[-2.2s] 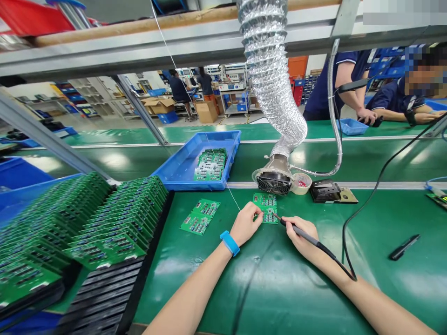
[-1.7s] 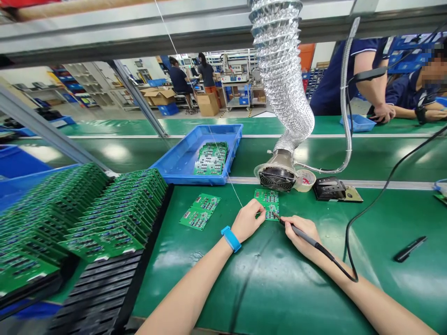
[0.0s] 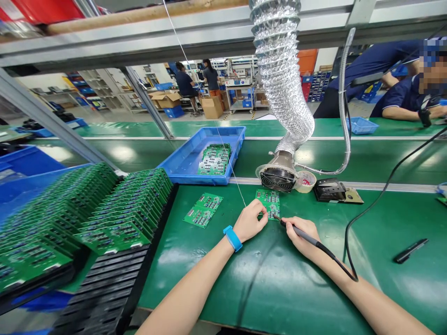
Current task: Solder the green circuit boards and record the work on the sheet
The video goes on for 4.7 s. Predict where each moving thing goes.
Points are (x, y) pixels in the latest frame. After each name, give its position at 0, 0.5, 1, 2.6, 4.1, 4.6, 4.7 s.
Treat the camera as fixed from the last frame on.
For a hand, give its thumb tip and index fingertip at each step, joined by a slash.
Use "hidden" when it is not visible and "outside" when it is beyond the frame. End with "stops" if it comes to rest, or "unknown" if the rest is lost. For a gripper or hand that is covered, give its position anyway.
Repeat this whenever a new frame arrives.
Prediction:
soldering iron: (300, 233) (300, 234) (303, 234) hidden hidden (321, 216) (322, 217)
solder wire: (215, 124) (217, 126) (206, 125) (217, 164) stops
green circuit board: (268, 205) (268, 205) (267, 205) (295, 252) hidden hidden hidden
green circuit board: (203, 210) (203, 210) (203, 210) (203, 210) (207, 205) (267, 235) (271, 224)
left hand: (266, 214)/(266, 217) (268, 216)/(269, 220) (254, 201)/(255, 204) (296, 292)/(292, 214) (216, 215)/(206, 204) (288, 255)/(267, 232) (290, 242)/(270, 226)

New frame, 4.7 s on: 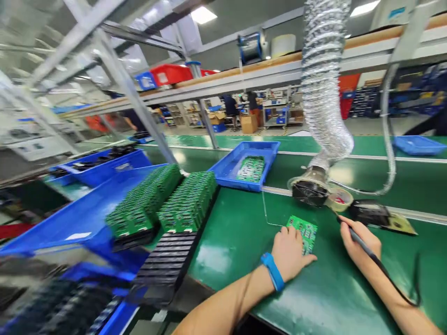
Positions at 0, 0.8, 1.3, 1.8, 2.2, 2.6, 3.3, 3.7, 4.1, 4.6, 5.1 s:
soldering iron: (358, 240) (361, 246) (357, 244) (354, 245) (356, 245) (356, 244) (349, 248) (346, 250) (345, 250) (345, 252) (349, 253)
solder wire: (261, 172) (258, 151) (267, 140) (267, 139) (268, 139) (269, 139) (268, 138) (268, 137) (268, 139) (269, 138) (256, 140)
left hand: (320, 259)/(299, 238) (286, 219)/(286, 223) (312, 223)/(312, 227) (313, 225)/(314, 228) (314, 226)/(314, 230) (315, 226)/(315, 230) (304, 227)/(304, 230) (304, 227)/(304, 230) (304, 227)/(304, 232) (308, 231)/(306, 235) (300, 220)/(293, 223)
right hand: (345, 227)/(339, 219) (347, 233)/(337, 235) (343, 233)/(334, 234) (340, 233)/(331, 235) (342, 234)/(333, 235) (343, 233)/(333, 235) (337, 237)/(328, 238) (333, 237)/(324, 239) (333, 238)/(323, 240) (332, 239)/(323, 242) (336, 240)/(325, 242)

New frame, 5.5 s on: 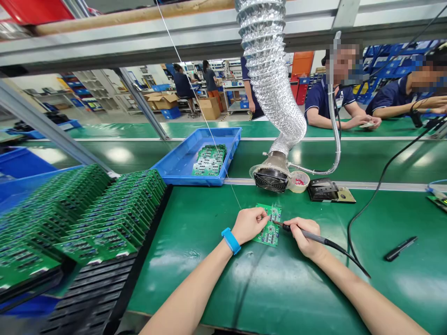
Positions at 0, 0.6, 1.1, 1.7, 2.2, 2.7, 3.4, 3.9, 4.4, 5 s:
soldering iron: (304, 233) (304, 233) (304, 231) (323, 222) (326, 215) (313, 236) (312, 236) (312, 236) (314, 232) (316, 227)
left hand: (268, 218)/(265, 222) (264, 212)/(264, 217) (265, 217)/(267, 221) (270, 227)/(264, 226) (272, 232)/(265, 221) (271, 218)/(270, 223) (272, 219)/(272, 224) (273, 219)/(273, 224) (274, 222)/(274, 227) (271, 218)/(272, 223)
right hand: (293, 223)/(285, 228) (293, 223)/(285, 228) (292, 221)/(285, 225) (314, 209)/(305, 208) (315, 202)/(308, 197) (303, 226)/(294, 227) (301, 225)/(293, 227) (300, 226)/(292, 228) (302, 223)/(294, 226) (308, 219)/(299, 222)

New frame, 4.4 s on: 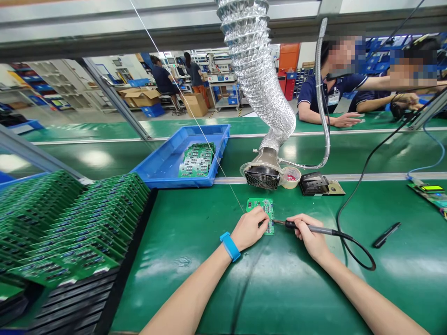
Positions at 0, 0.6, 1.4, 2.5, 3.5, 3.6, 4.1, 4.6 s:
soldering iron: (307, 227) (309, 221) (310, 223) (308, 222) (301, 244) (299, 244) (302, 246) (300, 248)
solder wire: (196, 121) (195, 121) (169, 124) (186, 124) (189, 120) (190, 121) (190, 121) (194, 120)
left hand: (268, 220)/(269, 225) (264, 216)/(266, 221) (255, 205)/(250, 211) (259, 209)/(255, 214) (261, 219)/(258, 224) (262, 220)/(258, 224) (263, 221)/(258, 226) (264, 225)/(260, 230)
right hand: (296, 219)/(288, 222) (301, 214)/(292, 217) (299, 215)/(290, 219) (298, 215)/(289, 217) (287, 233)/(279, 235) (287, 233)/(278, 235) (289, 235)/(280, 236) (287, 237)/(279, 239)

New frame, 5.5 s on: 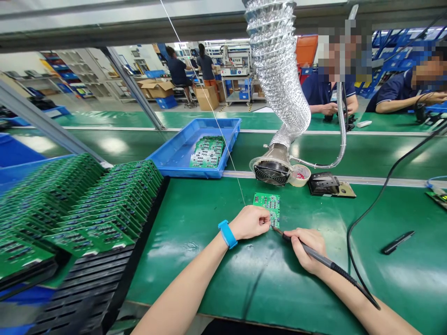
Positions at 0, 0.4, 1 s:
solder wire: (213, 112) (215, 112) (188, 112)
left hand: (267, 223)/(266, 228) (269, 225)/(267, 231) (249, 194)/(250, 186)

